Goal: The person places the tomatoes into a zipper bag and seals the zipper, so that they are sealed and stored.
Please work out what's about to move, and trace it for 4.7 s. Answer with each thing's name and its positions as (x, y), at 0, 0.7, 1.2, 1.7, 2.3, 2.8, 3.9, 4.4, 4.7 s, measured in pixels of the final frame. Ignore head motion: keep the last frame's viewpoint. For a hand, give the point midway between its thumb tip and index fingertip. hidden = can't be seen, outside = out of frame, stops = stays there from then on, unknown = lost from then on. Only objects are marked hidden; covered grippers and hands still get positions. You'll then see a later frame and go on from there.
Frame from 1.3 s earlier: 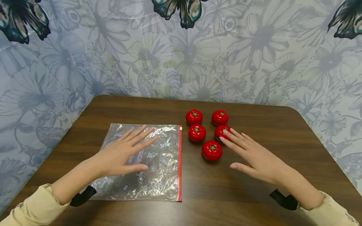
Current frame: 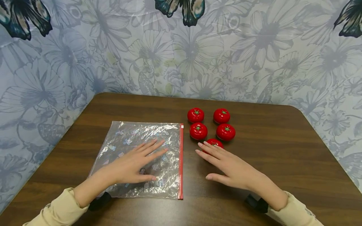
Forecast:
left hand: (161, 165) (162, 170) (162, 171) (163, 177) (164, 175) unknown
right hand: (202, 166) (190, 171) (186, 173) unknown

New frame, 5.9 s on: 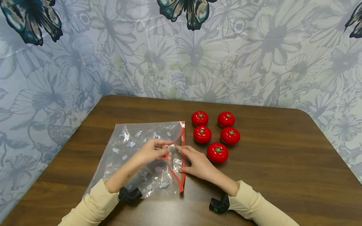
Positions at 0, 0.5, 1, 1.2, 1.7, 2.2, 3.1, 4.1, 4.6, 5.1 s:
red tomato: (218, 153) (218, 153) (218, 153) (218, 153) (218, 153) (218, 153) (217, 152) (204, 152) (186, 156) (179, 159)
left hand: (171, 148) (166, 145) (161, 143) (162, 143) (163, 144) (164, 145) (165, 146) stops
right hand: (176, 159) (176, 158) (176, 158) (176, 157) (179, 157) (208, 147) (220, 153) (206, 153) (188, 157) (179, 160)

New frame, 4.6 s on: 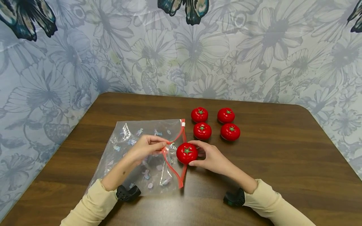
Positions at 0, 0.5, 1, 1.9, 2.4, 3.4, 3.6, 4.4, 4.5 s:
red tomato: (187, 154) (180, 157) (178, 158) (166, 165) (164, 166) stops
right hand: (188, 154) (180, 157) (185, 157) (179, 166) (177, 168) (204, 131) stops

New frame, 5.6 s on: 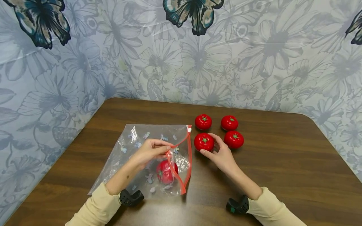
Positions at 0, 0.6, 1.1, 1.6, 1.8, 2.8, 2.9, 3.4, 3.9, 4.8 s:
red tomato: (204, 143) (196, 149) (190, 154) (187, 157) (186, 158) (183, 158) (182, 158) (177, 159) (174, 160) (173, 158)
right hand: (204, 143) (196, 149) (190, 154) (185, 156) (185, 158) (189, 158) (188, 159) (185, 161) (183, 162) (220, 137)

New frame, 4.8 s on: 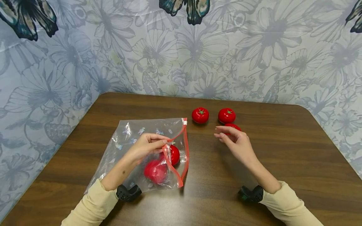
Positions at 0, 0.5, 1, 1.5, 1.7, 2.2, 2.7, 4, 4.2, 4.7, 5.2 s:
red tomato: (231, 131) (231, 131) (231, 131) (231, 133) (231, 134) (226, 135) (213, 138) (188, 148) (188, 148) (188, 150) (182, 153)
right hand: (218, 133) (239, 123) (238, 126) (235, 131) (233, 133) (228, 135) (214, 137) (188, 148) (188, 149) (193, 149) (190, 152)

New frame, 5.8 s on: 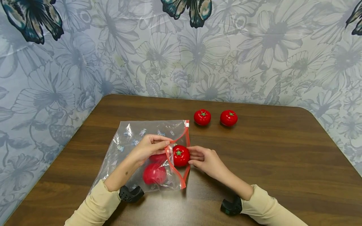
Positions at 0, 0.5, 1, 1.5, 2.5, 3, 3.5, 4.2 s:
red tomato: (180, 156) (178, 159) (175, 163) stops
right hand: (187, 158) (186, 161) (184, 165) (192, 153) (234, 113) (232, 115) (231, 116) (230, 119)

